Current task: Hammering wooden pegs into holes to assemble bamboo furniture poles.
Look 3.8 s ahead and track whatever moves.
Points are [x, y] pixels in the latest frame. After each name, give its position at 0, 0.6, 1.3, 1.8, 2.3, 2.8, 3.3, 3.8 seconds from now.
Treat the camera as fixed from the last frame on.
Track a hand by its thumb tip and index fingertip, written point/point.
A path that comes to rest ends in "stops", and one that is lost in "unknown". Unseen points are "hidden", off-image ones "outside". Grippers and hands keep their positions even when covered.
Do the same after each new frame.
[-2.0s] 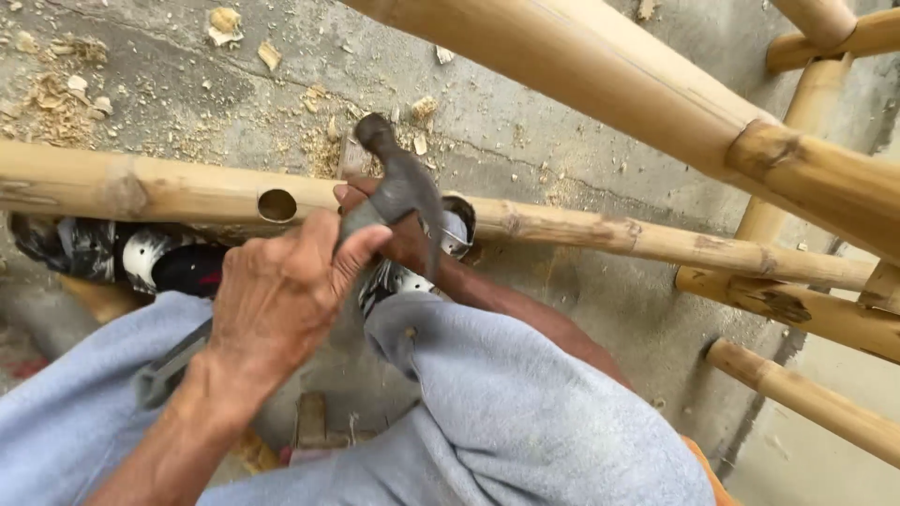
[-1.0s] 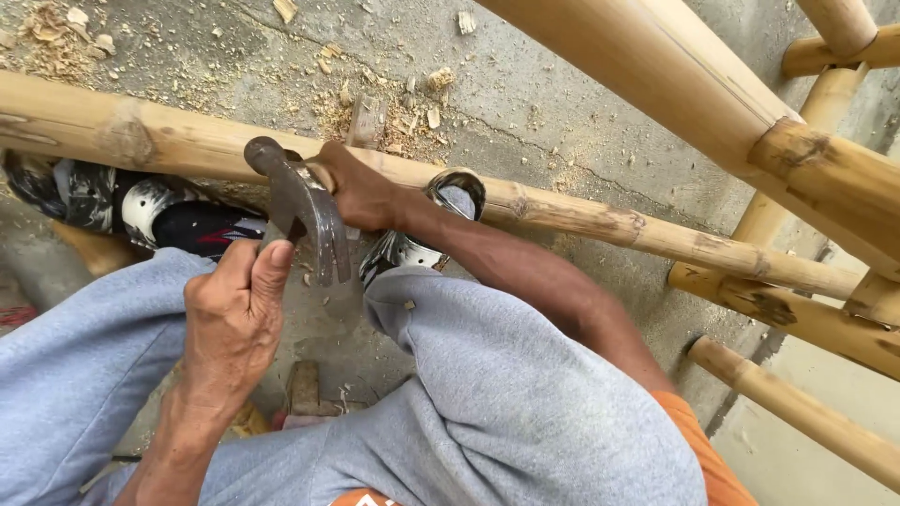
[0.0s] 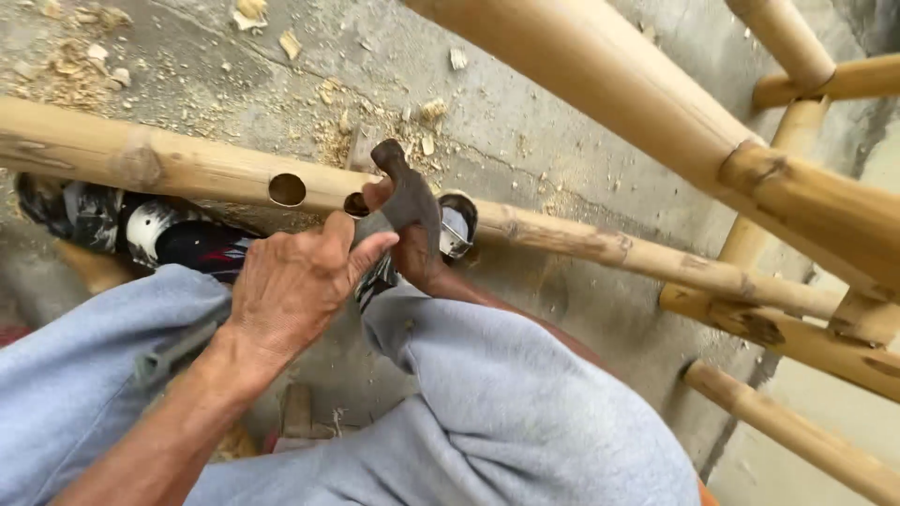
claw hammer with grey handle: [380, 221] [277, 227] [284, 222] [371, 205] [321, 205] [403, 219] [323, 200] [308, 219]
chisel with wooden handle: hidden [410, 219] [412, 151] [422, 151] [432, 151] [429, 171] [427, 190] [409, 198]
left hand: [392, 236]/[334, 247] [280, 265]/[270, 299] [285, 248]/[269, 277] [372, 240]/[315, 241] [324, 234]/[292, 261] [421, 231]/[360, 233] [331, 226]/[297, 258] [310, 248]/[287, 280]
right hand: [364, 180]/[368, 170] [366, 197]/[386, 216] [371, 141]/[388, 174] [376, 153]/[383, 146] [405, 131]/[405, 161] [355, 174]/[361, 180] [389, 186]/[405, 206] [365, 188]/[369, 206]

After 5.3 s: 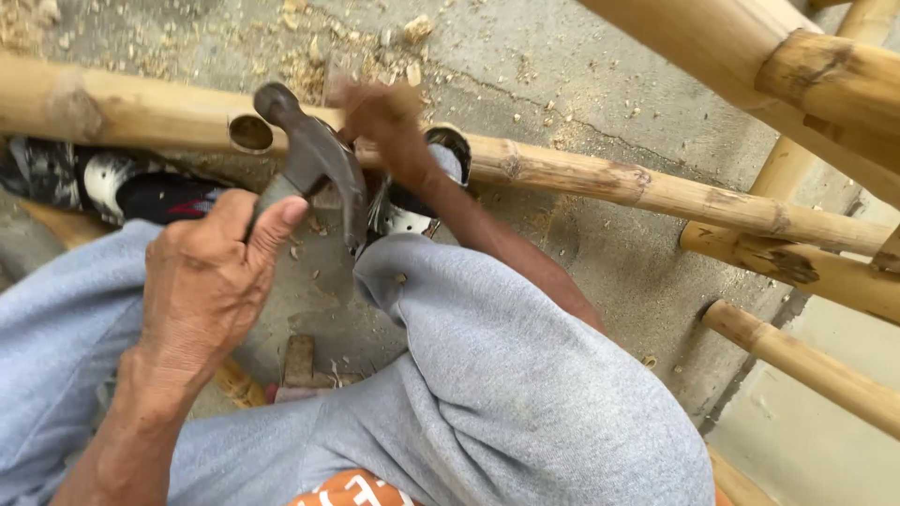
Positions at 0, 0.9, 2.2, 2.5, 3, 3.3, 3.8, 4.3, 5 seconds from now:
claw hammer with grey handle: [285, 183] [260, 176] [237, 181] [276, 174] [307, 198] [294, 199] [195, 199] [241, 162] [296, 133]
chisel with wooden handle: [368, 112] [392, 108] hidden [348, 126] [351, 122] [353, 120] [357, 114] [372, 98] [326, 79]
left hand: [299, 211]/[253, 243] [269, 206]/[244, 243] [242, 201]/[231, 235] [281, 186]/[249, 215] [323, 215]/[281, 240] [307, 214]/[270, 238] [201, 222]/[205, 266] [245, 193]/[242, 234] [312, 168]/[270, 194]
right hand: [346, 105]/[351, 122] [346, 102]/[359, 120] [269, 119]/[286, 119] [305, 185]/[328, 175] [317, 181]/[350, 191] [316, 148]/[329, 150] [295, 111]/[326, 141] [317, 112]/[329, 128] [313, 155]/[322, 148]

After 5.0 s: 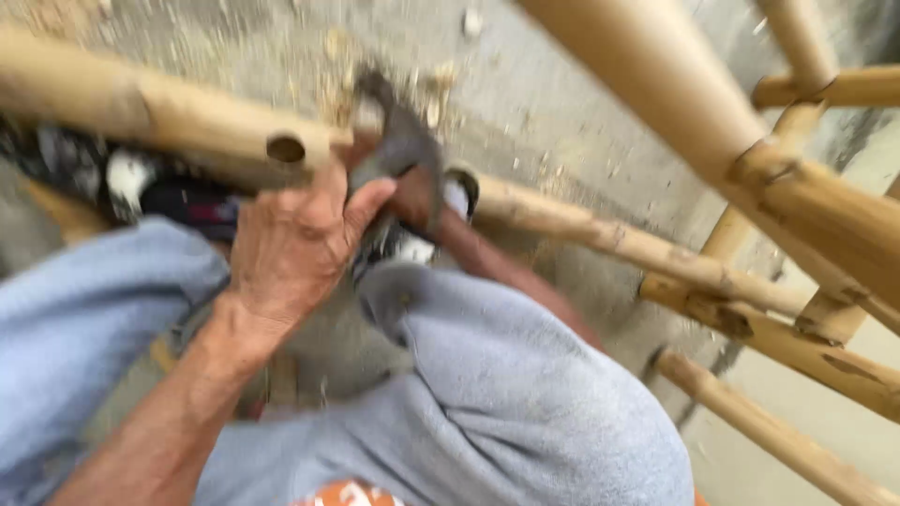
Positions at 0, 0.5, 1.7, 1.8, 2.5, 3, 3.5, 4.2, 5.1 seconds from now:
claw hammer with grey handle: [371, 171] [406, 252] [337, 183] [340, 183] [409, 194] [362, 209] [327, 183] [415, 190] [290, 233]
chisel with wooden handle: [367, 118] [395, 190] [424, 129] [424, 129] [395, 148] [416, 145] [435, 142] hidden [368, 152]
left hand: [385, 204]/[334, 220] [410, 265]/[358, 266] [348, 209]/[312, 241] [350, 209]/[316, 240] [423, 210]/[362, 226] [370, 223]/[319, 241] [336, 208]/[302, 242] [429, 215]/[364, 221] [295, 262]/[271, 300]
right hand: [347, 183]/[350, 176] [360, 209]/[361, 205] [378, 117]/[392, 158] [375, 117]/[395, 158] [360, 163]/[368, 169] [399, 131]/[390, 157] [394, 123]/[393, 160] [359, 143]/[356, 159] [335, 160]/[335, 169]

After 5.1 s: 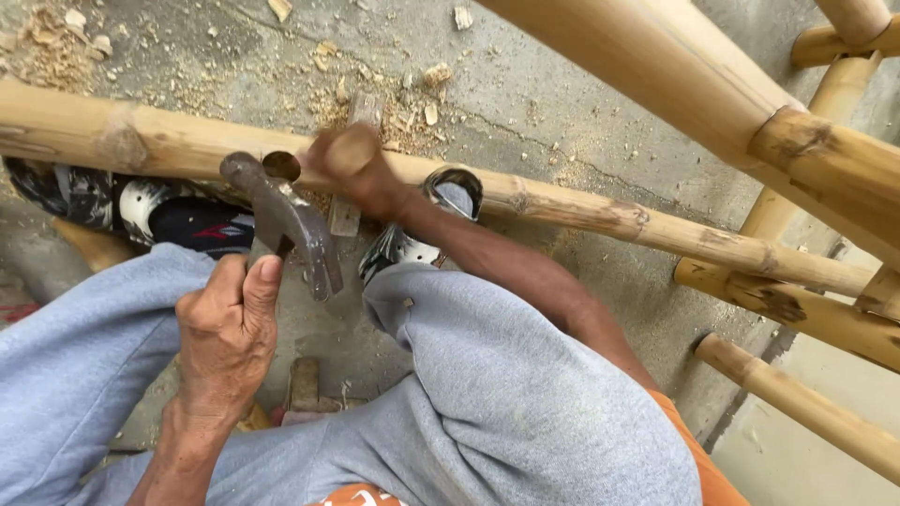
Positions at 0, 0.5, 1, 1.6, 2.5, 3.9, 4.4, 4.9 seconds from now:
claw hammer with grey handle: [269, 236] [371, 220] [291, 219] [356, 204] [369, 175] [305, 186] [362, 214] [341, 230]
chisel with wooden handle: [349, 152] hidden hidden hidden hidden [417, 138] hidden hidden
left hand: [273, 265]/[258, 302] [382, 231]/[338, 244] [297, 246]/[279, 284] [367, 230]/[321, 248] [373, 199]/[330, 231] [316, 214]/[278, 243] [377, 237]/[313, 251] [350, 248]/[298, 267]
right hand: [315, 163]/[320, 172] [407, 130]/[391, 136] [299, 193]/[297, 194] [356, 185]/[363, 166] [358, 169]/[367, 167] [373, 132]/[387, 162] [334, 172]/[353, 168] [341, 203]/[343, 196]

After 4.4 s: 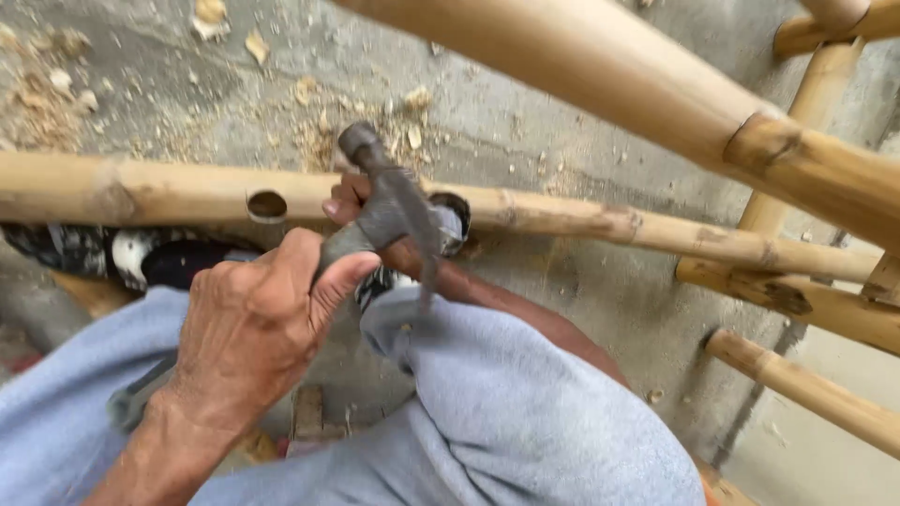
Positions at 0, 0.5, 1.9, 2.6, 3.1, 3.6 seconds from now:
claw hammer with grey handle: [352, 239] [332, 253] [272, 269] [274, 280] [210, 314] [264, 262]
chisel with wooden handle: hidden hidden [424, 152] [395, 148] [324, 171] hidden
left hand: [366, 261]/[304, 277] [342, 270]/[291, 291] [277, 290]/[260, 323] [283, 304]/[264, 335] [211, 343]/[223, 361] [275, 297]/[263, 317]
right hand: [325, 193]/[343, 187] [332, 224]/[335, 216] [403, 122]/[409, 153] [345, 153]/[354, 173] [282, 194]/[296, 182] [287, 228]/[310, 219]

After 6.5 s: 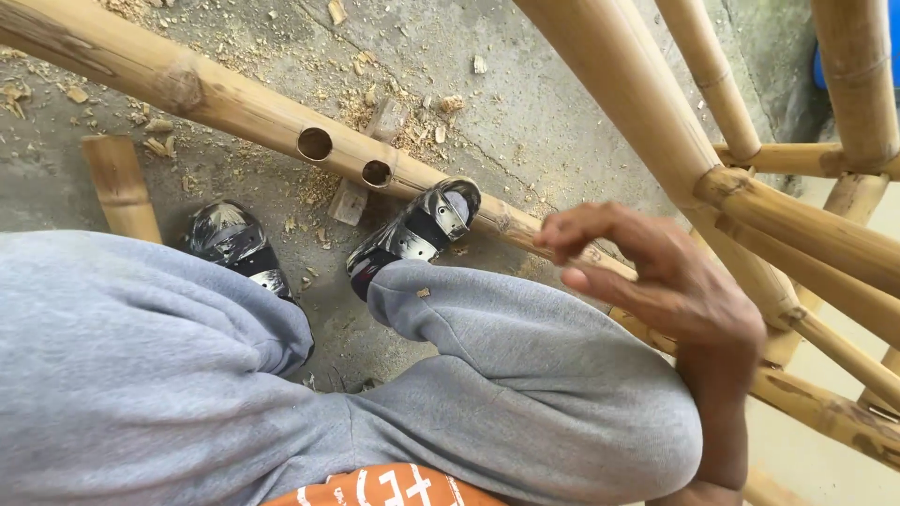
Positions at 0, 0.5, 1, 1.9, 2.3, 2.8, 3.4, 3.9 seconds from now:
wooden stick with knobbed end: hidden [238, 122] [374, 96] [355, 102] [350, 95] [398, 133] [404, 148] [505, 128]
right hand: [571, 285]/[554, 250] [466, 113]/[453, 108] [384, 140]/[377, 113] [392, 150]/[390, 137] [394, 135]/[391, 127] [408, 154]/[404, 154] [413, 149]/[414, 152] [443, 166]/[445, 148]

